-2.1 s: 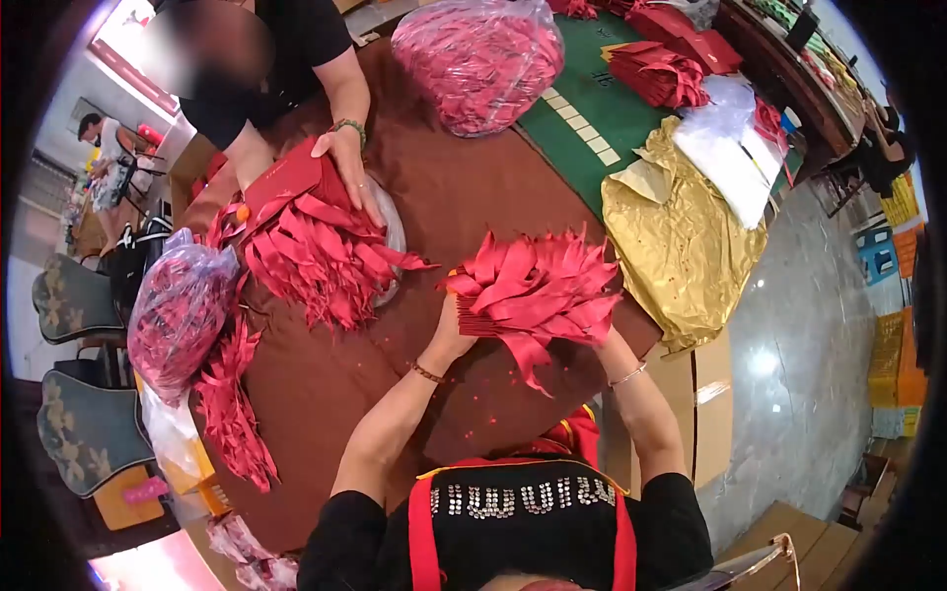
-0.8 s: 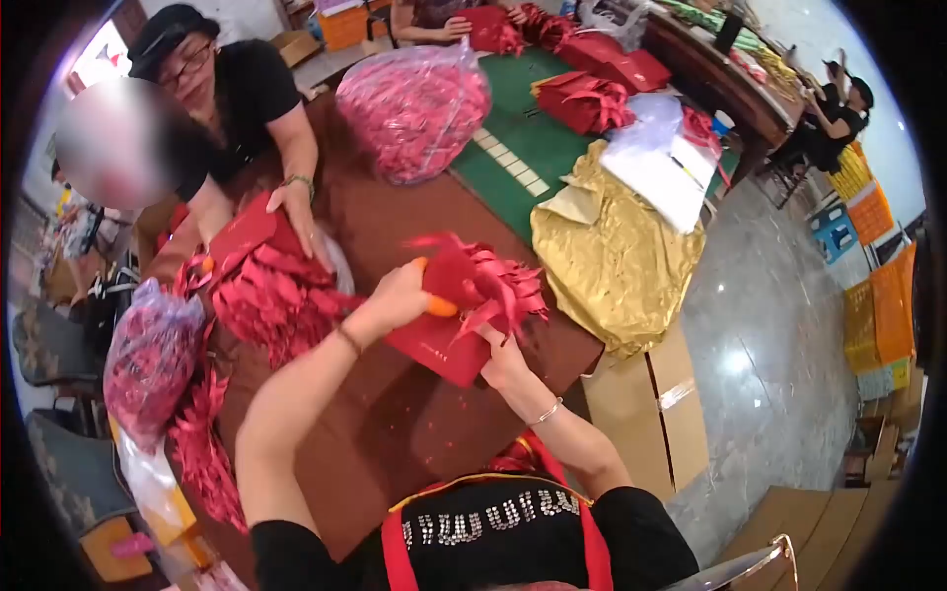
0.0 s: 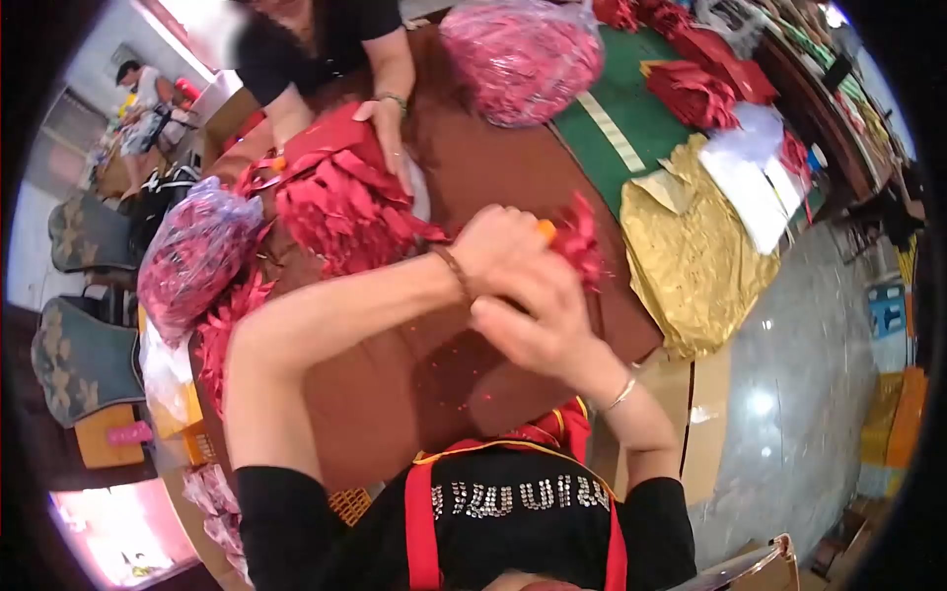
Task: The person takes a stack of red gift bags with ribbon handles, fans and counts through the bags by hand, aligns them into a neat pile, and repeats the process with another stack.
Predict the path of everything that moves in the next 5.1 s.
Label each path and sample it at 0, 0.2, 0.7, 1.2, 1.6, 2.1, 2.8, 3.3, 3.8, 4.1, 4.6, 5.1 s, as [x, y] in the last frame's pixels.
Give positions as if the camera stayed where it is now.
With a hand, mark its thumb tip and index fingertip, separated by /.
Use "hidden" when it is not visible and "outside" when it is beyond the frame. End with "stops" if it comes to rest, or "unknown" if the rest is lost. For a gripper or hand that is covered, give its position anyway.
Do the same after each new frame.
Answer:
stack of red gift bags with ribbon handles: [570, 251] [549, 268] [556, 265] [437, 66] [271, 80] [294, 120] [307, 132] [302, 134] [325, 138] [319, 146] [318, 154] [322, 146]
left hand: [524, 266]/[530, 248] [529, 274]/[544, 255] [524, 267]/[534, 253] [409, 57]/[424, 34] [260, 86]/[277, 85] [281, 118]/[294, 116] [287, 128]/[293, 134] [273, 142]/[274, 144] [295, 138]/[302, 145] [291, 150]/[291, 155] [283, 159]/[287, 149] [405, 195]/[384, 166]
right hand: [491, 319]/[487, 300] [540, 290]/[516, 237] [542, 289]/[564, 232] [452, 208]/[465, 219] [314, 48]/[309, 66] [305, 102]/[342, 97] [321, 110]/[351, 100] [329, 114]/[349, 114] [342, 126]/[359, 121] [337, 130]/[357, 109] [350, 131]/[356, 121] [571, 88]/[572, 83]

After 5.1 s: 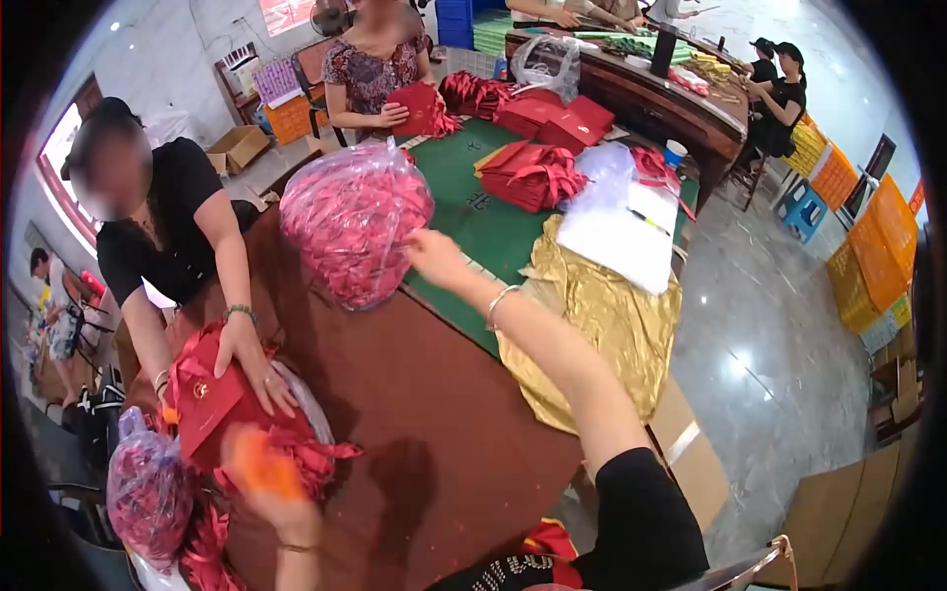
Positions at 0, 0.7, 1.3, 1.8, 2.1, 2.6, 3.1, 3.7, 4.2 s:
stack of red gift bags with ribbon handles: [528, 176] [527, 173] [529, 164] [530, 165] [518, 180] [515, 211] [460, 392] [413, 464] [398, 475]
left hand: [287, 460]/[259, 438] [450, 446]/[439, 426] [450, 443]/[441, 423] [452, 440]/[443, 419] [450, 445]/[440, 425] [447, 440]/[435, 420] [344, 468]/[370, 445] [345, 514]/[362, 487] [407, 504]/[371, 455]
right hand: [404, 251]/[405, 242] [513, 167]/[527, 215] [538, 167]/[550, 198] [538, 180]/[560, 189] [535, 194]/[559, 196] [555, 224]/[552, 219] [495, 390]/[484, 364] [470, 428]/[455, 407] [442, 462]/[446, 384]

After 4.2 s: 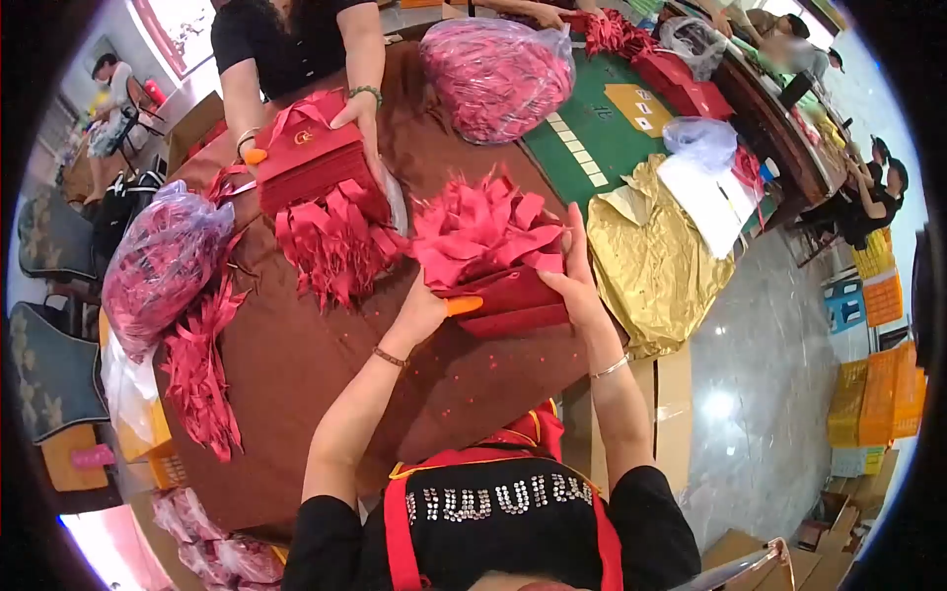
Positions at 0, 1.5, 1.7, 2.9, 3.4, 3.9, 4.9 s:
left hand: [480, 303]/[461, 249] [495, 315]/[507, 279] [502, 326]/[514, 288] [475, 313]/[483, 277] [495, 333]/[515, 304] [512, 322]/[509, 283] [458, 261]/[450, 240]
right hand: [541, 266]/[568, 205] [551, 262]/[565, 252] [538, 264]/[563, 248] [528, 226]/[519, 224] [563, 206]/[540, 211] [567, 280]/[546, 278] [493, 315]/[534, 280]

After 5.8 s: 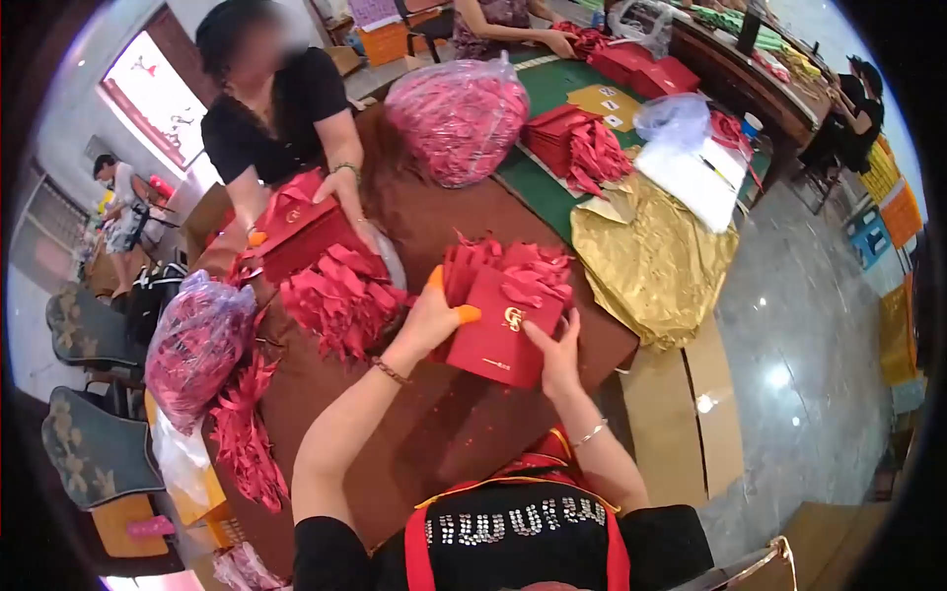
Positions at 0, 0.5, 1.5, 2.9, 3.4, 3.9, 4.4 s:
stack of red gift bags with ribbon handles: [503, 313] [484, 312] [535, 337] [479, 350] [490, 350] [475, 321] [467, 323]
left hand: [478, 309]/[463, 270] [463, 323]/[444, 279] [502, 371]/[509, 299] [467, 419]/[415, 323] [472, 382]/[434, 309] [459, 365]/[402, 332] [454, 371]/[426, 344]
right hand: [528, 324]/[561, 306] [501, 318]/[528, 294] [623, 293]/[604, 266] [510, 391]/[532, 284] [511, 374]/[539, 286] [509, 359]/[511, 270] [509, 366]/[512, 271]

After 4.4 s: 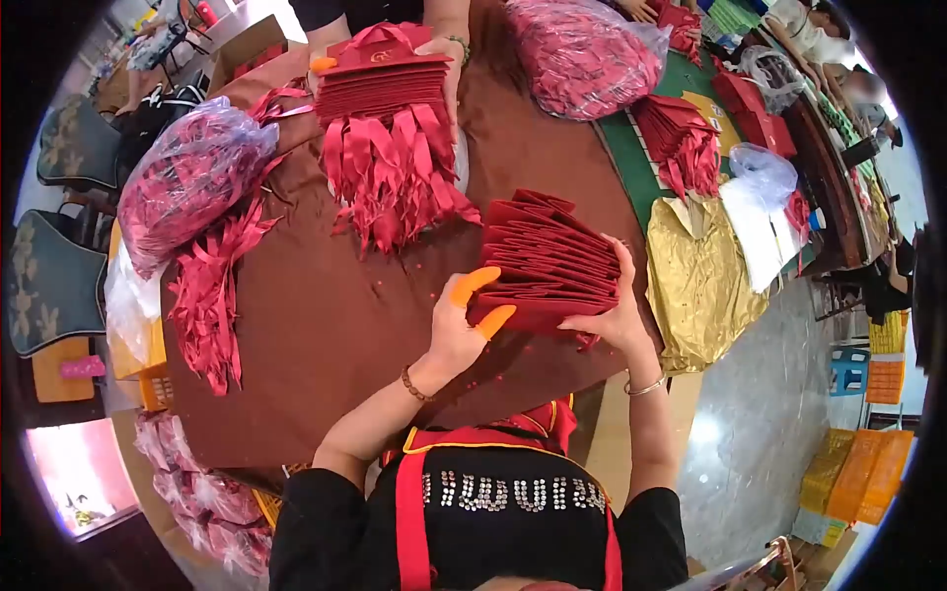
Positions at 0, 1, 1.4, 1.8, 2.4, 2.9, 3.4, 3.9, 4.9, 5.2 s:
stack of red gift bags with ribbon handles: [546, 266] [549, 266] [547, 266] [547, 271] [555, 269] [574, 261] [569, 265] [565, 267] stops
left hand: [509, 312]/[494, 271] [510, 308]/[492, 269] [510, 312]/[479, 222] [504, 307]/[498, 218] [523, 291]/[512, 189] [537, 297]/[517, 191] [538, 287]/[503, 208] [516, 320]/[509, 300] [540, 319]/[534, 292] [529, 286]/[515, 254]

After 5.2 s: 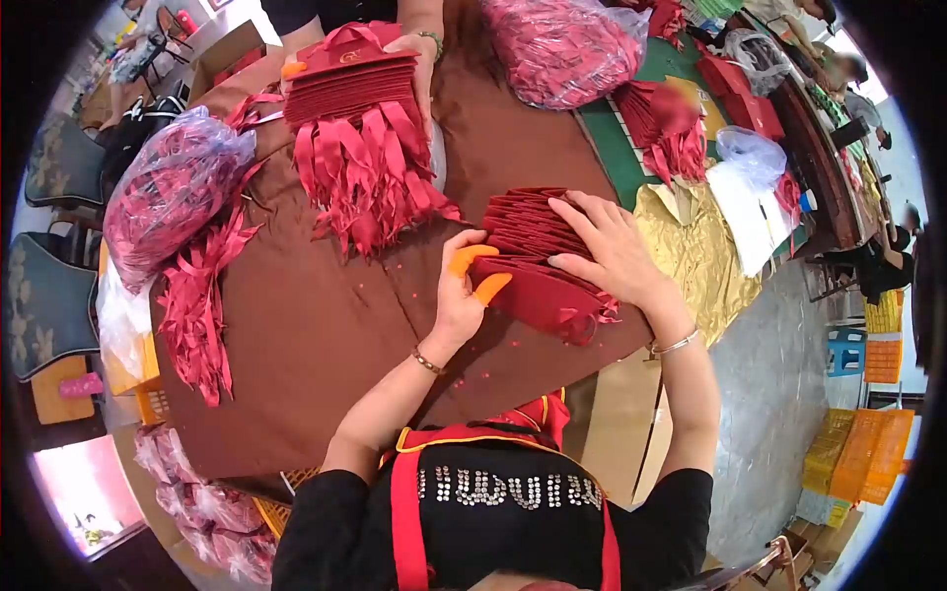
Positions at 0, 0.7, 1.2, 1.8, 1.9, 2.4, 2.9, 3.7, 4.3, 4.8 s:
stack of red gift bags with ribbon handles: [542, 263] [548, 268] [535, 276] [524, 271] [522, 272] [518, 260] [523, 261] [555, 263] [554, 261] [537, 261]
left hand: [509, 282]/[493, 250] [525, 289]/[514, 246] [491, 302]/[486, 264] [483, 301]/[482, 270] [479, 305]/[478, 273] [473, 263]/[444, 204] [480, 269]/[460, 232] [526, 281]/[521, 250] [532, 286]/[522, 237] [515, 311]/[503, 256]
right hand: [560, 260]/[561, 199] [575, 250]/[568, 201] [570, 241]/[564, 202] [561, 254]/[563, 199] [561, 251]/[562, 197] [564, 255]/[562, 200] [570, 240]/[563, 203] [574, 236]/[565, 205] [570, 230]/[562, 200] [568, 220]/[565, 206]

